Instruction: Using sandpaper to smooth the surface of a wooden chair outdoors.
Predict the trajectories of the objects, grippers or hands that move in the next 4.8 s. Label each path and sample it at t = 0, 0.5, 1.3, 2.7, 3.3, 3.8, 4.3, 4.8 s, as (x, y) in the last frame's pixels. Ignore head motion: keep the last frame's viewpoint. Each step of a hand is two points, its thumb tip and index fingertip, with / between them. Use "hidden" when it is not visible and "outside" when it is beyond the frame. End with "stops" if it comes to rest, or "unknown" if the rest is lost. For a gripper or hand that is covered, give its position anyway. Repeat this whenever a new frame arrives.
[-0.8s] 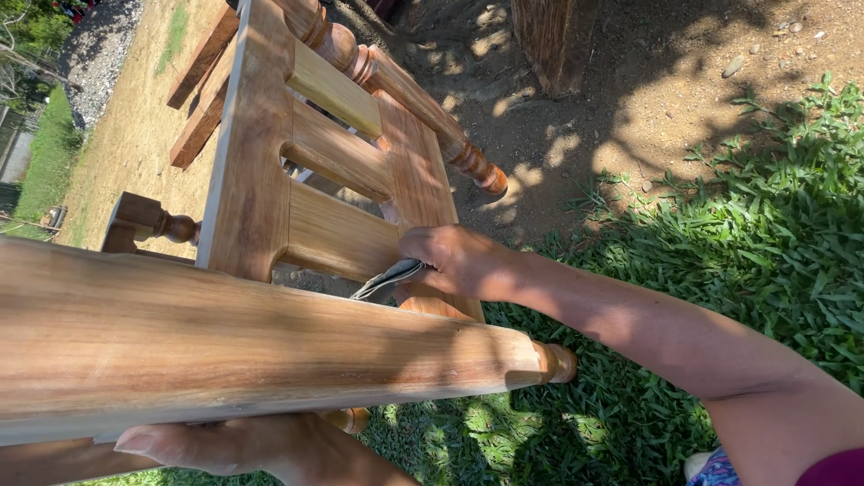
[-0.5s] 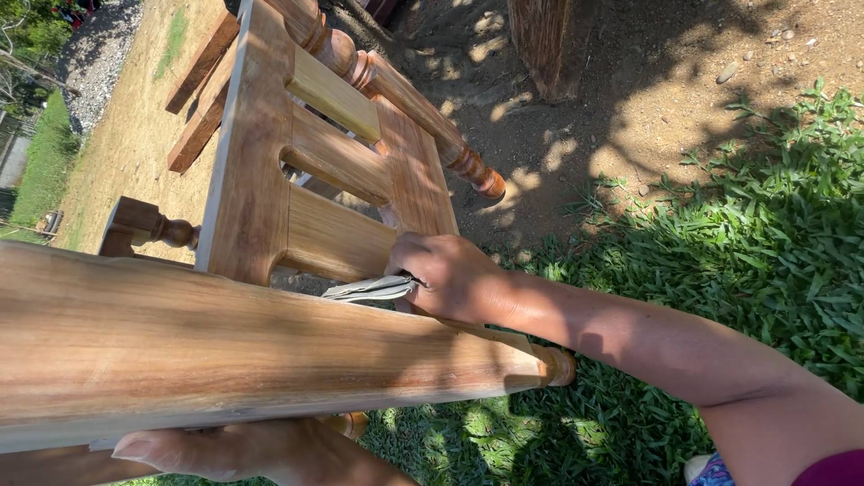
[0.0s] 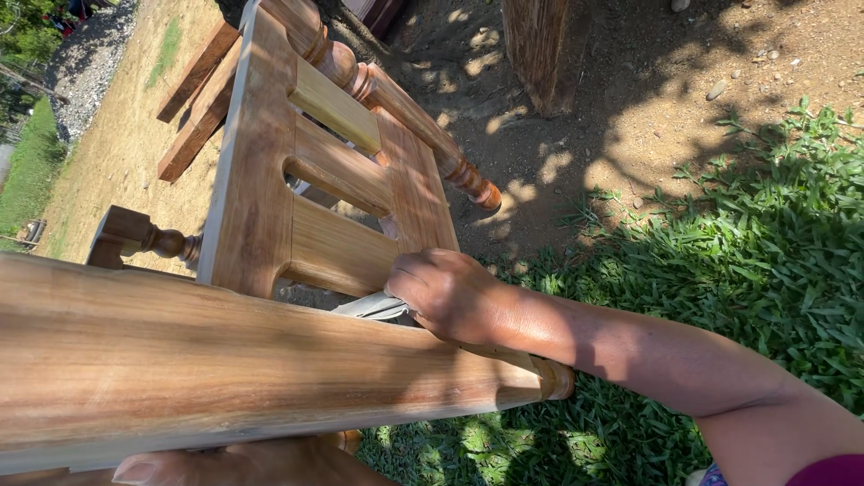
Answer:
folded gray sandpaper: (373, 308) (328, 285) (359, 313) (372, 292) (367, 292) (358, 301) (346, 228) (414, 161)
left hand: (229, 360)/(143, 439) (238, 386)/(189, 391) (207, 412)/(131, 463) unknown
right hand: (410, 308)/(400, 296) (368, 283)/(355, 268) (394, 306)/(378, 293) (391, 291)/(384, 270) (386, 289)/(384, 269) (378, 308)/(384, 286) (360, 251)/(362, 234) (416, 187)/(415, 168)

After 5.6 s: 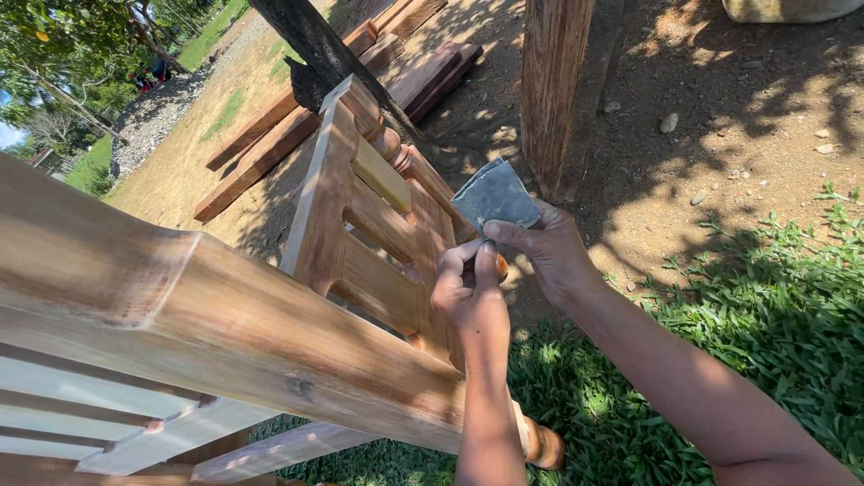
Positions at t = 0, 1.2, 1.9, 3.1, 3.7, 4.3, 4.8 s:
folded gray sandpaper: (495, 200) (514, 191) (444, 296) outside outside outside outside
left hand: (485, 248)/(487, 244) (524, 319)/(522, 313) (418, 455)/(388, 442) outside outside outside (277, 482)/(277, 481)
right hand: (494, 229)/(494, 215) (517, 205)/(510, 205) (457, 324)/(452, 302) outside outside outside outside

